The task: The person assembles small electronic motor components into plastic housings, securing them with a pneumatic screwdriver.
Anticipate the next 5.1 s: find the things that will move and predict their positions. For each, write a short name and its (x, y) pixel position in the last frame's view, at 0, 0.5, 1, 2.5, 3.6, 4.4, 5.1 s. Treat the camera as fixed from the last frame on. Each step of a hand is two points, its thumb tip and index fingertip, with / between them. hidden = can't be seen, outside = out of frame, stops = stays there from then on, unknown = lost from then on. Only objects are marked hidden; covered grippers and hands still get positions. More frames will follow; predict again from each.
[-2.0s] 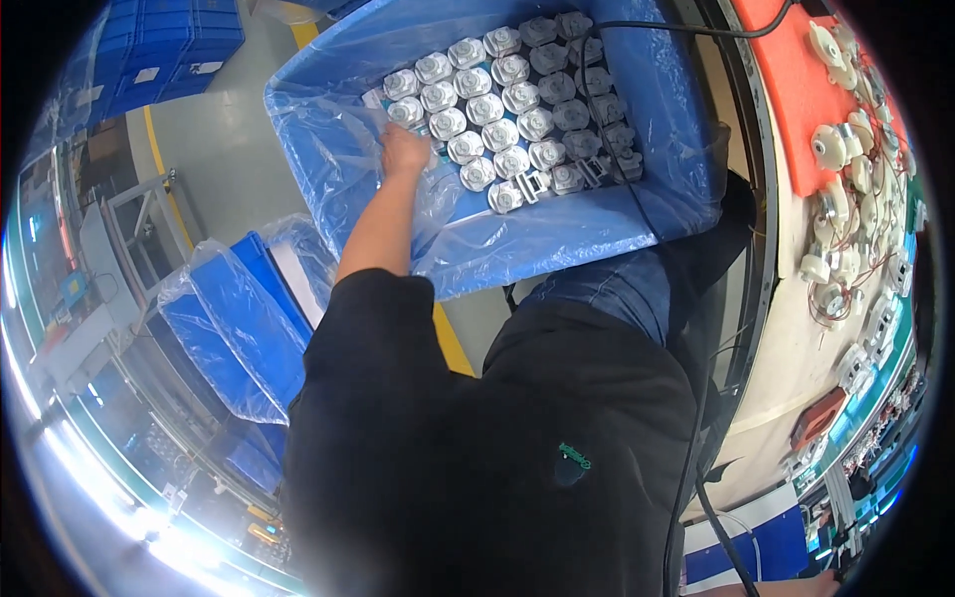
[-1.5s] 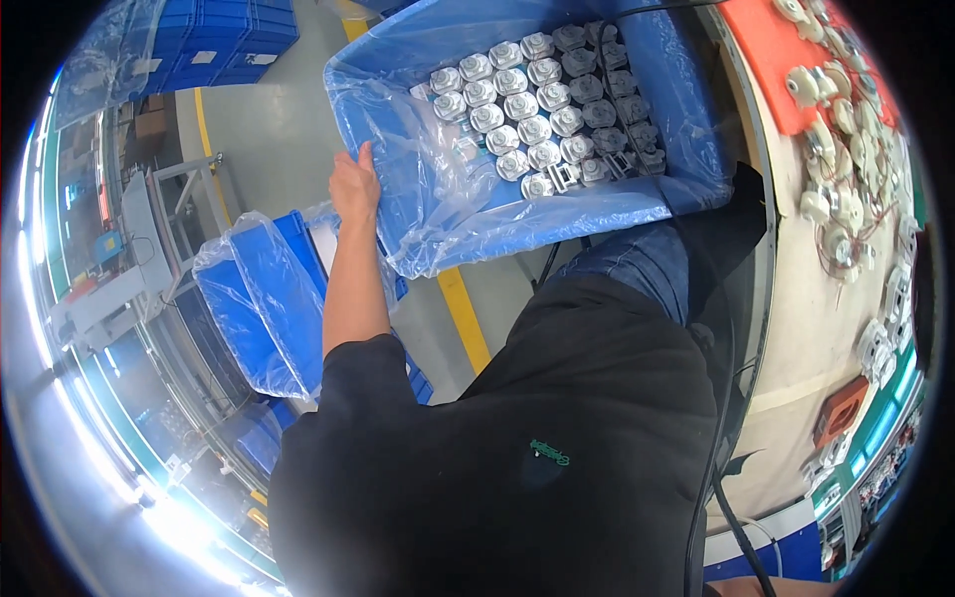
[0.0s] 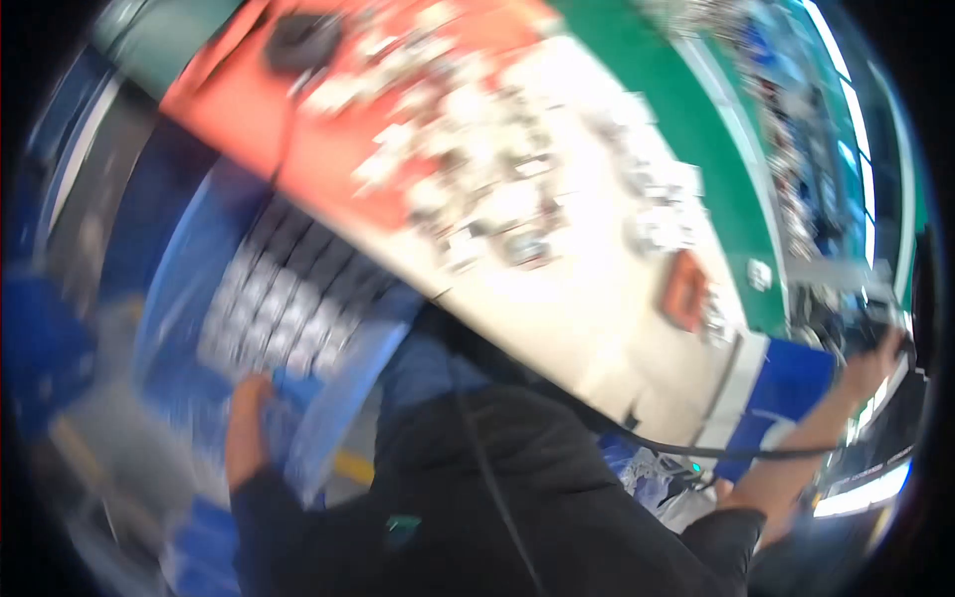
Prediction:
blue plastic-lined bin: (276, 321) (372, 345) stops
white plastic housing: hidden outside outside (722, 387) stops
white plastic housing: (760, 275) (760, 275) (760, 275) (767, 313) (745, 338) stops
small motor with wires: hidden hidden hidden hidden hidden (713, 306) (744, 299)
left hand: (266, 387)/(262, 386) outside outside (696, 407)/(709, 358) (595, 211)/(578, 186) (751, 299)/(741, 283) (767, 308)/(760, 296)
right hand: (858, 307)/(878, 279) (874, 352)/(892, 357) (754, 293)/(772, 295) (742, 317)/(777, 284) (720, 342)/(745, 302) (728, 338)/(736, 302) (753, 320)/(763, 305)

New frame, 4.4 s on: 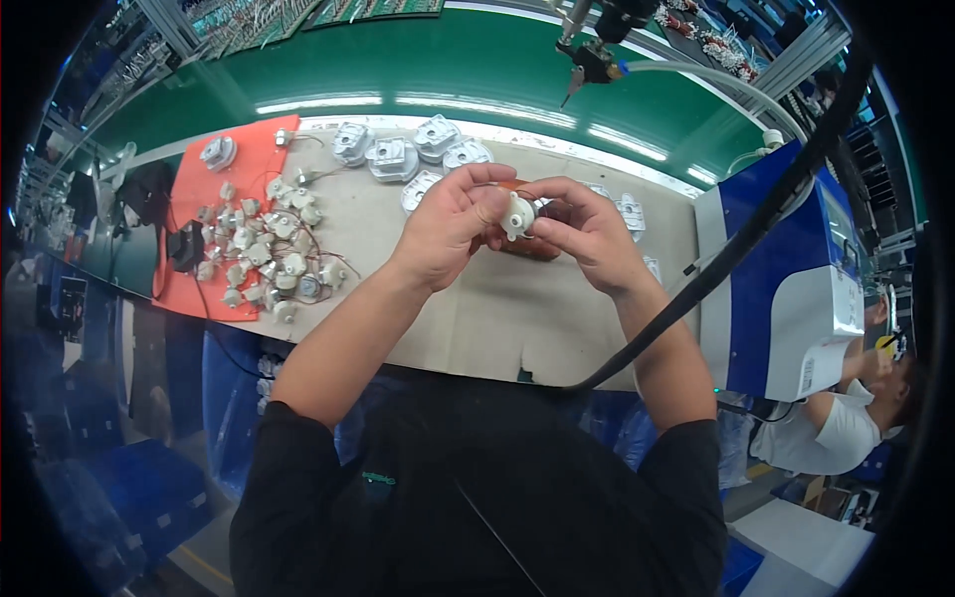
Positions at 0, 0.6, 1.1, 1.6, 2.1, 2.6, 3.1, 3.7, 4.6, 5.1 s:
small motor with wires: (516, 215) (557, 175) (574, 187) (547, 209) stops
pneumatic screwdriver: (619, 22) (619, 22) (619, 22) (619, 22) (619, 22) (619, 22) (619, 22) (619, 22) (669, 118) (657, 123)
left hand: (495, 183)/(508, 174) (551, 167)/(556, 161) (525, 215)/(522, 170) (534, 228)/(547, 191) (536, 226)/(548, 190) (539, 225)/(546, 191) (538, 225)/(548, 192) (533, 226)/(543, 190) (528, 226)/(535, 191) (527, 224)/(534, 189)
right hand: (526, 233)/(516, 193) (570, 189)/(574, 165) (579, 195)/(576, 173) (570, 214)/(554, 197) (568, 215)/(556, 198) (567, 216)/(553, 201) (572, 215)/(547, 191) (672, 133)/(682, 114) (692, 66)/(700, 32) (672, 65)/(681, 39)

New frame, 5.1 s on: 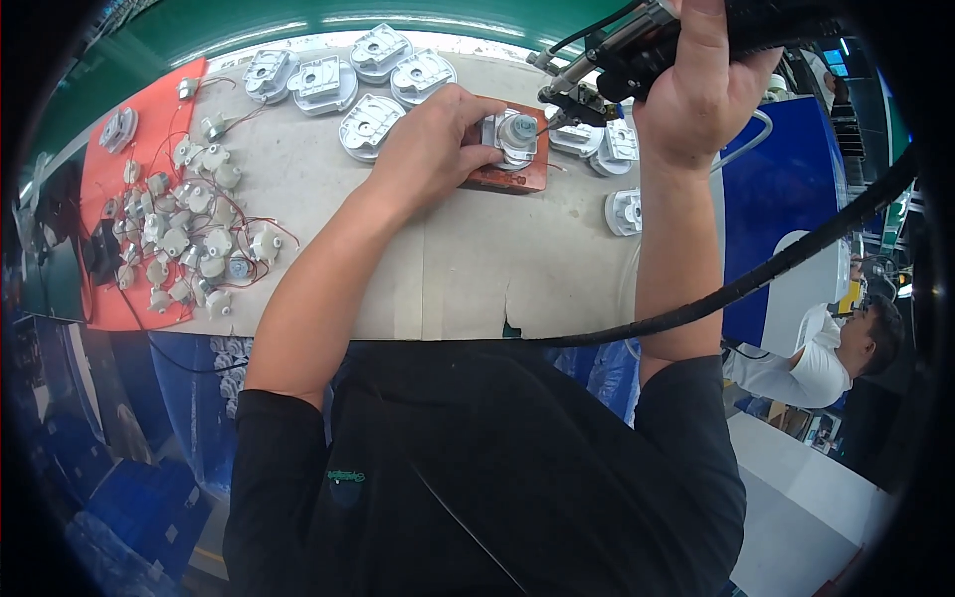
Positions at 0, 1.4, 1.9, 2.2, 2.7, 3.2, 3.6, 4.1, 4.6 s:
white plastic housing: (510, 140) (518, 142) (516, 142) (507, 142) (514, 149) (255, 253) (260, 415) hidden hidden
small motor with wires: (519, 131) (519, 131) (519, 131) (519, 131) (526, 140) (210, 294) (254, 417) hidden hidden
pneumatic screwdriver: (664, 45) (617, 22) outside hidden outside stops
white plastic housing: (673, 89) (673, 89) (673, 89) (673, 89) (673, 89) (539, 3) outside (670, 48) (533, 165)
left hand: (491, 153)/(498, 111) (500, 155)/(513, 110) (499, 157)/(505, 115) (492, 159)/(496, 115) (498, 166)/(500, 123) (263, 307)/(212, 264) (266, 418)/(265, 424) (299, 402)/(303, 410) (263, 391)/(264, 386)

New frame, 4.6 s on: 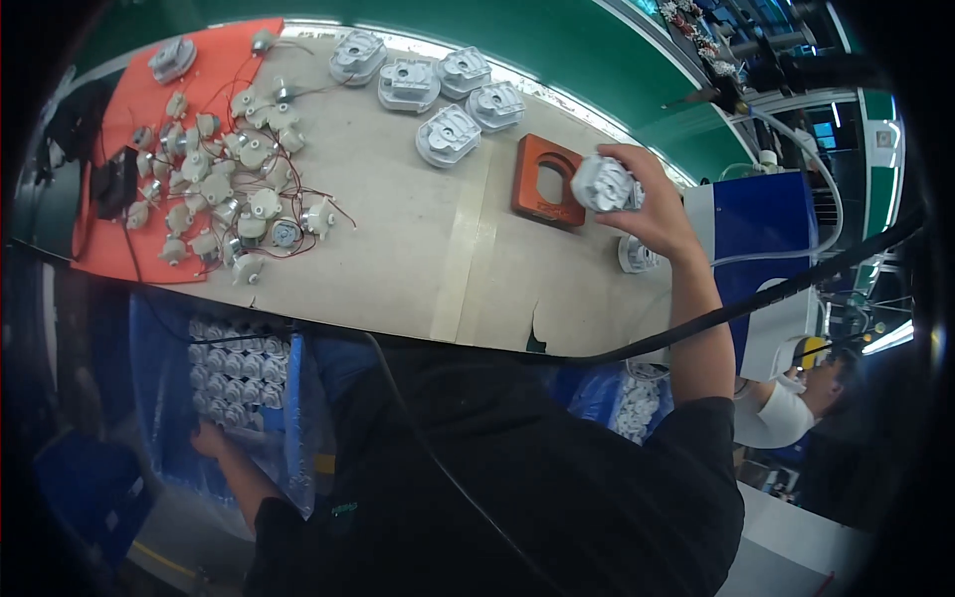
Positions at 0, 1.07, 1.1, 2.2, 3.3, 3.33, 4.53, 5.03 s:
white plastic housing: (604, 184) (586, 186) (586, 186) (586, 186) (548, 181) stops
small motor with wires: hidden (327, 198) (330, 183) (438, 185) (562, 172) (562, 173) (564, 171) (548, 169)
left hand: (227, 403)/(227, 398) (330, 220)/(340, 175) (335, 211)/(347, 159) (443, 212)/(450, 140) (536, 190)/(548, 157) (536, 190)/(549, 157) (538, 187)/(548, 158) (521, 184)/(538, 151)
right hand: (604, 220)/(603, 147) (587, 209)/(590, 154) (589, 210)/(594, 159) (521, 210)/(537, 127) (570, 183)/(563, 160) (571, 183)/(563, 159) (576, 179)/(563, 157) (761, 78)/(798, 83)

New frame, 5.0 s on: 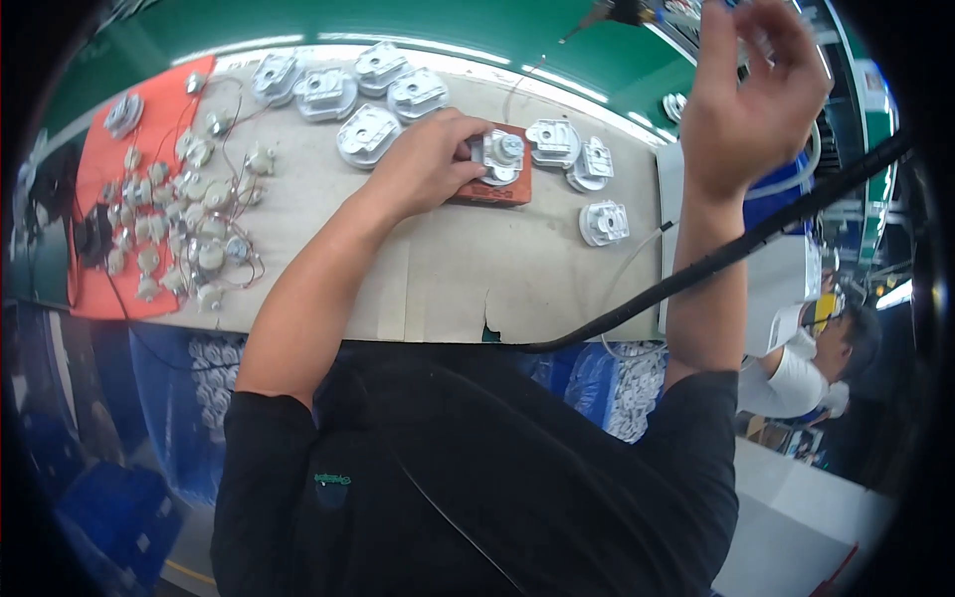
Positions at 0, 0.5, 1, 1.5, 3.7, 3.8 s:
pneumatic screwdriver: (649, 9) (672, 66) (630, 79) (641, 70) outside outside
right hand: outside outside (747, 12)/outside (751, 9)/outside (562, 65)/(607, 58) (554, 62)/(603, 56)

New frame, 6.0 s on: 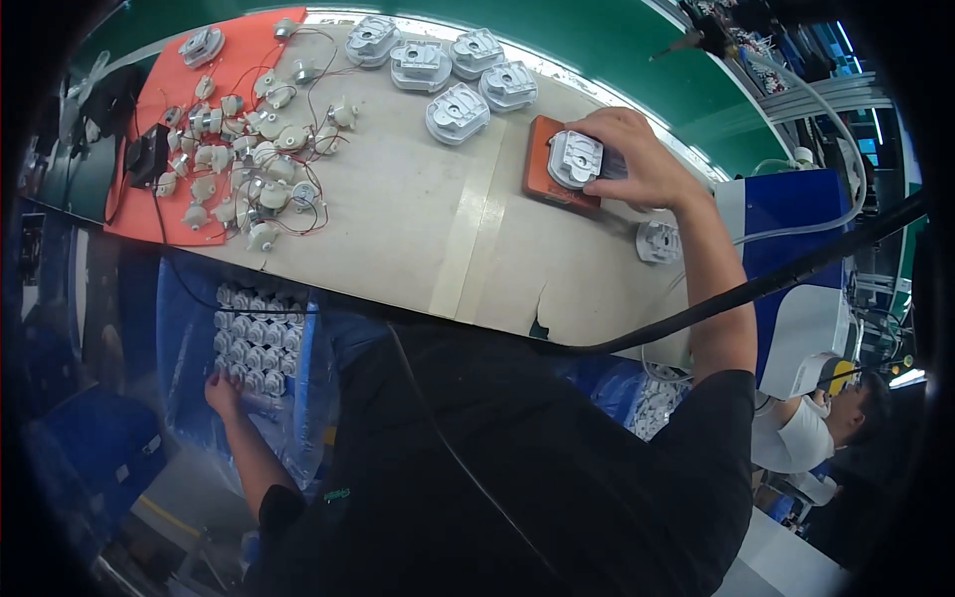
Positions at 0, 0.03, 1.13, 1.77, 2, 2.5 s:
small motor with wires: hidden hidden (367, 24) (506, 105) (494, 83) (489, 83)
left hand: (225, 369)/(224, 371) (215, 367)/(214, 368) (377, 59)/(370, 19) (505, 140)/(496, 73) (427, 143)/(415, 69) (410, 160)/(410, 144)
right hand: (595, 189)/(573, 126) (595, 190)/(567, 126) (631, 191)/(636, 141) (518, 126)/(499, 99) (516, 98)/(484, 82) (510, 96)/(480, 82)

